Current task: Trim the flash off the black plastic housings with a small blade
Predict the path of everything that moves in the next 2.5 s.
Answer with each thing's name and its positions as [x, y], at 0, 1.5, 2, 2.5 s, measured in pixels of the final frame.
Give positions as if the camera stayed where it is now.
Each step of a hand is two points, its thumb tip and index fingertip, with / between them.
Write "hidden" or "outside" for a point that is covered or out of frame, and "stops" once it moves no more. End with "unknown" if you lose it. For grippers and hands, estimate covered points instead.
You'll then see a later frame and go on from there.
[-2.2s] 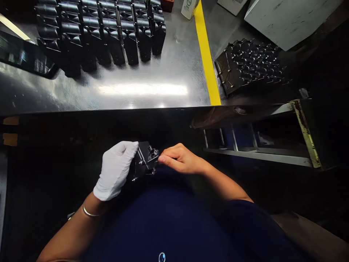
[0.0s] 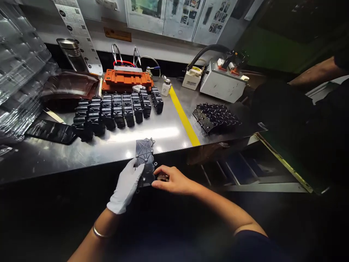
black plastic housing: [145, 162] [134, 176] stops
small metal trimming blade: [163, 177] [163, 161] [164, 161] [162, 151]
left hand: [147, 162]/[145, 157] [132, 179]/[130, 169] stops
right hand: [152, 184]/[156, 173] [146, 164]/[151, 166] [146, 164]/[151, 165] [144, 160]/[151, 160]

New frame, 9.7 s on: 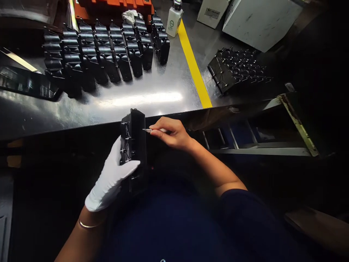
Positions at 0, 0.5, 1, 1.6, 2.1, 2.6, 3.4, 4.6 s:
black plastic housing: [134, 149] [129, 174] [130, 187] [141, 166] [140, 160] [140, 156] [138, 163] [141, 165]
small metal trimming blade: [162, 131] [175, 130] [177, 130] [171, 136] [169, 133] [176, 142] [179, 143] [169, 144]
left hand: [142, 156]/[135, 133] [125, 173]/[139, 148] [125, 179]/[148, 169] [141, 171]/[145, 143] unknown
right hand: [151, 132]/[150, 132] [166, 140]/[164, 139] [165, 145]/[162, 142] [156, 133]/[158, 142] [158, 138]/[155, 137] [155, 165]/[171, 152] [165, 149]/[169, 153] [150, 176]/[164, 155]

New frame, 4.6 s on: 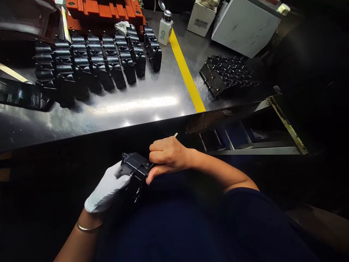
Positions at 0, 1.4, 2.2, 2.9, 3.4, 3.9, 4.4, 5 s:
black plastic housing: [136, 173] [126, 161] [128, 163] [123, 163] [128, 164] [131, 172] [127, 149] [120, 160]
small metal trimming blade: [164, 151] [156, 151] [156, 156] [162, 167] [163, 157] [173, 143] [170, 142] [155, 146]
left hand: [134, 173]/[138, 161] [122, 159]/[127, 149] [126, 160]/[131, 155] [127, 172]/[129, 155] [129, 164]/[135, 156] [128, 164]/[145, 159] [124, 170]/[126, 161] [121, 164]/[123, 148]
right hand: [145, 185]/[159, 162] [149, 147]/[141, 145] [149, 156]/[150, 157] [151, 201]/[161, 180] [147, 179]/[159, 167] [157, 158]/[158, 144] [152, 152]/[156, 141] [140, 146]/[143, 152]

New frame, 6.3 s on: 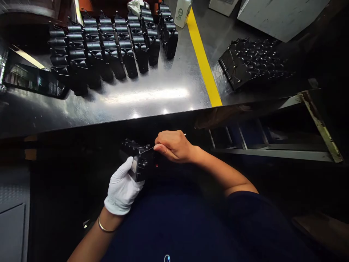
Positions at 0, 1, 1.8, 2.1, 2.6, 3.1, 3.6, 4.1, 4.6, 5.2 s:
black plastic housing: [139, 159] [129, 155] [127, 152] [135, 152] [131, 155] [127, 155] [123, 155] [122, 158] [100, 157] [102, 158]
small metal trimming blade: [168, 142] [163, 138] [158, 147] [162, 143] [169, 151] [167, 150] [160, 145] [165, 143] [165, 156] [163, 152]
left hand: [134, 162]/[134, 151] [123, 157]/[120, 149] [128, 161]/[123, 151] [132, 158]/[126, 149] [128, 162]/[131, 147] [127, 164]/[129, 154] [122, 161]/[125, 148] [124, 169]/[120, 166] [131, 168]/[115, 146] [134, 160]/[130, 149]
right hand: [152, 151]/[158, 151] [158, 135]/[153, 149] [145, 144]/[144, 151] [156, 141]/[149, 145] [157, 152]/[152, 153] [155, 148]/[149, 149] [147, 146]/[143, 149] [154, 138]/[152, 143] [152, 155]/[156, 167] [150, 151]/[151, 157]

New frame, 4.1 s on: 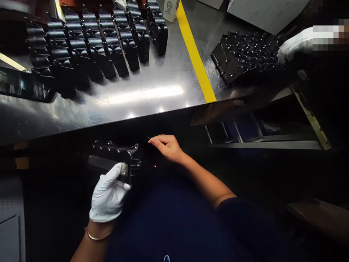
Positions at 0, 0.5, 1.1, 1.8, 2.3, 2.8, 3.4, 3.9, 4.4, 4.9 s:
black plastic housing: [116, 161] [92, 162] [94, 163] [101, 160] [98, 162] [132, 162] [136, 161] [139, 160] [130, 168] [136, 179]
small metal trimming blade: [160, 142] [159, 156] [158, 151] [164, 148] [167, 149] [176, 152] [176, 154] [169, 166] [162, 146] [161, 163]
left hand: [119, 173]/[114, 169] [126, 170]/[108, 150] [128, 163]/[123, 152] [135, 173]/[131, 162] [131, 164]/[131, 161] [143, 164]/[147, 160] unknown
right hand: [148, 138]/[147, 143] [146, 156]/[151, 167] [144, 152]/[146, 158] [151, 149]/[149, 149] [148, 151]/[153, 156] [159, 167]/[166, 165] [160, 170]/[171, 169] [158, 180]/[145, 159] [149, 150]/[146, 147] [155, 164]/[144, 159]

